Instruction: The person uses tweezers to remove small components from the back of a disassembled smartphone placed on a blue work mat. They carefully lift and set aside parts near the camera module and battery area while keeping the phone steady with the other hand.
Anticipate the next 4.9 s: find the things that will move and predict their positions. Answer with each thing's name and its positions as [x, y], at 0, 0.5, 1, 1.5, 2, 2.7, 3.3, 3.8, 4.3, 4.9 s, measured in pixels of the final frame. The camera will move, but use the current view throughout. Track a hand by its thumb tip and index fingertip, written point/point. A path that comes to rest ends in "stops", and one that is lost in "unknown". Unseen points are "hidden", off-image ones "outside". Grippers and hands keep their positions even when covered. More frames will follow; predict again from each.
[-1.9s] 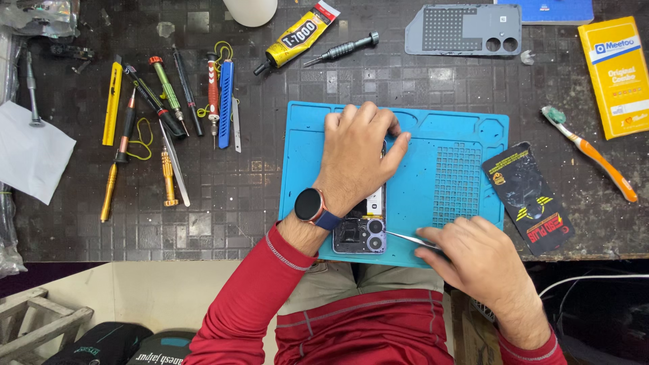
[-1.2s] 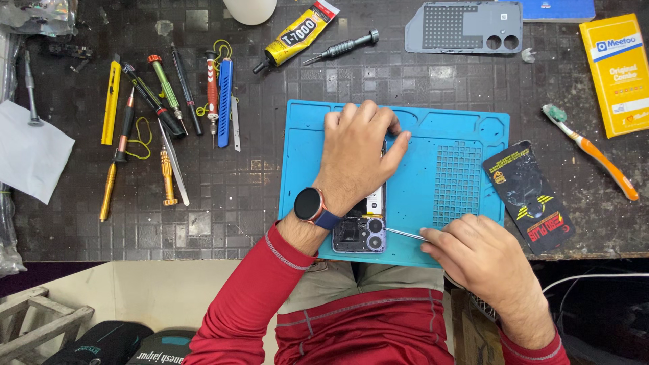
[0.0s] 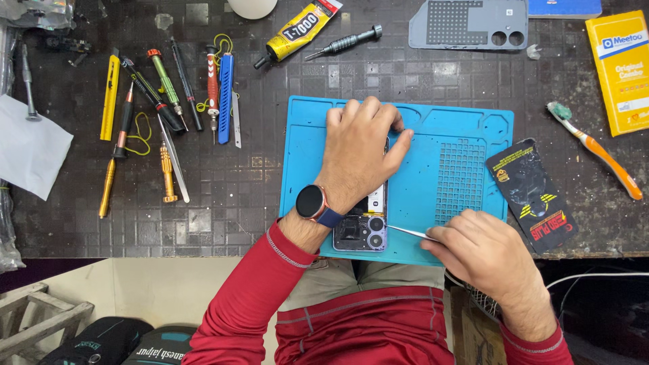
silver metal tweezers: [420, 234] [419, 233] [420, 242] [454, 197] [453, 203] [455, 206] [455, 216] [483, 214] [412, 107] [312, 35]
gray precision screwdriver: [347, 43] [347, 43] [347, 43] [347, 43] [347, 43] [347, 43] [347, 43] [347, 43] [347, 43] [358, 49]
left hand: [409, 135]/[396, 128] [408, 135]/[395, 128] [409, 136]/[395, 129] [434, 187]/[429, 182] [421, 189]/[414, 189] [423, 192]/[411, 190] [425, 192]/[415, 190] [402, 169]/[394, 165] [380, 134]/[371, 134] [304, 82]/[301, 101]
right hand: [425, 246]/[433, 234] [424, 246]/[430, 233] [426, 249]/[430, 234] [456, 206]/[466, 198] [457, 212]/[466, 201] [461, 218]/[470, 217] [462, 229]/[469, 232] [477, 219]/[491, 219] [438, 92]/[415, 84] [377, 52]/[382, 39]

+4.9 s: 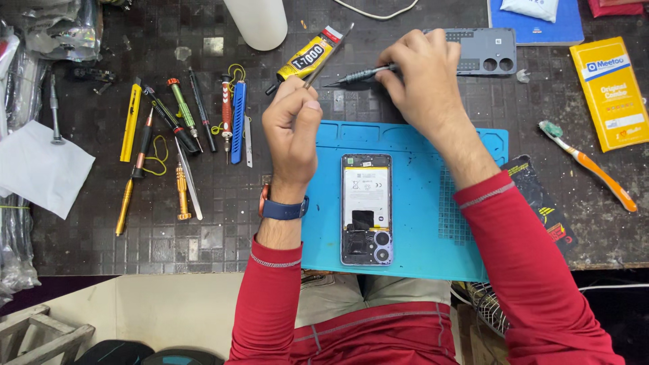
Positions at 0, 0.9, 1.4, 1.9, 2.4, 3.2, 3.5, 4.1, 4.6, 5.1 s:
silver metal tweezers: [324, 63] [333, 63] [336, 64] [337, 65] [337, 66] [338, 66] [340, 66] [346, 67] [364, 72] [383, 87]
gray precision screwdriver: [363, 74] [500, 180] [432, 234] [431, 235] [414, 250] [422, 253] [416, 252] hidden hidden [381, 230]
left hand: [318, 104]/[314, 120] [328, 107]/[316, 124] [331, 106]/[318, 124] [334, 108]/[321, 125] [333, 109]/[320, 127] [334, 108]/[322, 126] [335, 108]/[323, 126] [340, 109]/[326, 125] [350, 112]/[334, 127] [367, 122]/[353, 134]
right hand: [380, 76]/[385, 65] [483, 184]/[516, 170] [421, 241]/[451, 213] [420, 242]/[450, 215] [411, 254]/[425, 235] [409, 265]/[400, 241] [402, 260]/[401, 241] [406, 260]/[401, 241] [400, 256]/[402, 234] [387, 239]/[394, 221]

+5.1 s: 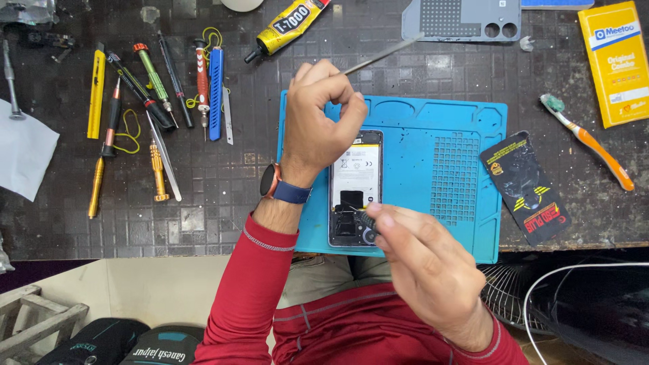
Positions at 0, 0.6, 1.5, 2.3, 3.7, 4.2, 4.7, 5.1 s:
silver metal tweezers: [375, 58] [389, 72] [403, 105] [452, 87] [467, 73] [487, 221] [442, 263] [431, 269]
gray precision screwdriver: [369, 220] [226, 104] [233, 102] stops
left hand: [357, 99]/[341, 113] [370, 108]/[354, 119] [392, 137]/[385, 133] [400, 134]/[408, 129] [389, 119]/[374, 112] [392, 124]/[387, 117] stops
right hand: [376, 229]/[382, 212] [223, 145]/[225, 141] [414, 119]/[419, 93] [455, 95]/[465, 86] [446, 108]/[449, 91] [438, 198]/[468, 196] [407, 236]/[436, 242] [401, 238]/[429, 244]

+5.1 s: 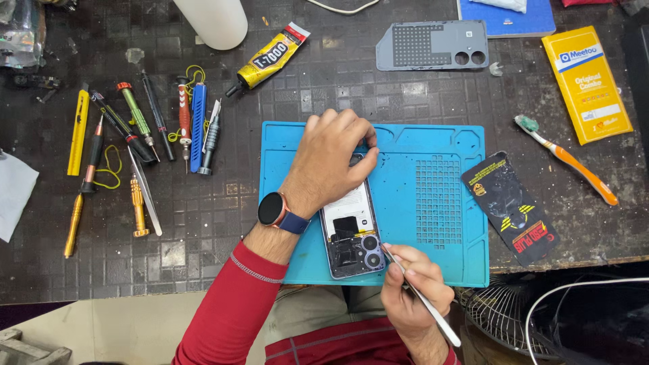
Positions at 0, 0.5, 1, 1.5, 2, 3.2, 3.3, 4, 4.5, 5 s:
silver metal tweezers: [421, 296] [408, 293] [417, 292] [420, 296] [413, 297] [413, 297] [412, 296] [412, 291] [422, 288] [441, 269]
right hand: [389, 265]/[416, 269] [384, 260]/[407, 270] [388, 260]/[414, 269] [389, 262]/[415, 272] [386, 262]/[410, 272] [385, 261]/[409, 271] [385, 261]/[407, 271] [384, 259]/[408, 268] [390, 258]/[414, 262] [399, 253]/[408, 252]

